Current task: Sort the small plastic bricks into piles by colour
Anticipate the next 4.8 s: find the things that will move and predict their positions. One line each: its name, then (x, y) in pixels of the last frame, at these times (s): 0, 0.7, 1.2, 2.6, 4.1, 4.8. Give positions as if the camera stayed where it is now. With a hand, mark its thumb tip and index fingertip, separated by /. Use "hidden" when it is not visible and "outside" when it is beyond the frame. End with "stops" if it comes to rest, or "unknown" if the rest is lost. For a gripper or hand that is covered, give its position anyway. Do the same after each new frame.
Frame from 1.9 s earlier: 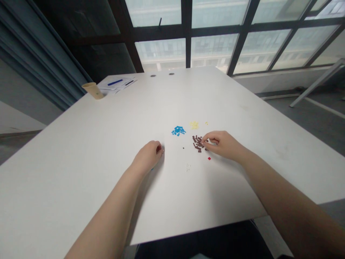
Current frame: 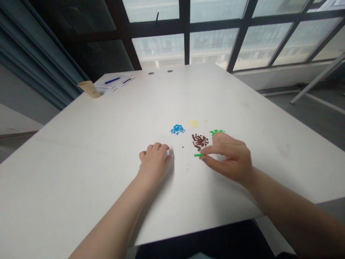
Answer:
long green brick: (198, 155) (224, 133) hidden hidden hidden hidden
small brown brick: hidden hidden hidden (186, 155) (200, 137) hidden
left hand: (169, 154)/(170, 151) (156, 151)/(161, 151) (155, 150)/(161, 149) (180, 163)/(188, 160) (152, 153)/(156, 154) (157, 147)/(160, 147)
right hand: (203, 156)/(202, 157) (224, 129)/(225, 130) (225, 131)/(225, 131) (189, 158)/(186, 156) (203, 139)/(200, 141) (198, 145)/(197, 150)

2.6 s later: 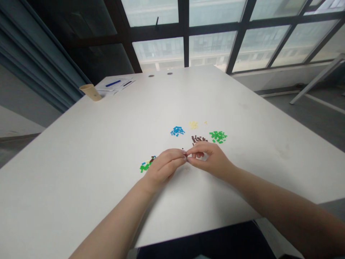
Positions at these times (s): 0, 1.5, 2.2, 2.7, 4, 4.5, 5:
small brown brick: (186, 157) (200, 139) hidden hidden hidden hidden hidden
small blue brick: hidden hidden hidden (184, 155) (181, 130) hidden hidden
left hand: (179, 164)/(188, 162) (152, 155)/(156, 156) (157, 148)/(160, 149) (183, 157)/(182, 154) (157, 156)/(160, 156) (160, 154)/(163, 156) (177, 154)/(177, 157)
right hand: (188, 160)/(186, 157) (203, 140)/(200, 143) (198, 147)/(197, 151) (189, 157)/(186, 156) (183, 130)/(183, 132) (186, 128)/(185, 129) (189, 151)/(185, 149)

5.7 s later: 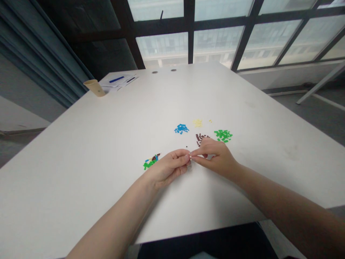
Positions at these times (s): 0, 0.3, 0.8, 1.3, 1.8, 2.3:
small pale pink brick: (190, 156) (193, 157) (194, 159) (195, 162) hidden hidden
left hand: (192, 158)/(191, 159) (167, 148)/(167, 147) (156, 155)/(161, 154) (159, 155)/(160, 156) (187, 154)/(186, 157) (192, 156)/(190, 159)
right hand: (193, 158)/(191, 158) (195, 158)/(192, 159) (198, 158)/(195, 160) (199, 160)/(195, 163) (192, 156)/(188, 151) (193, 155)/(189, 156)

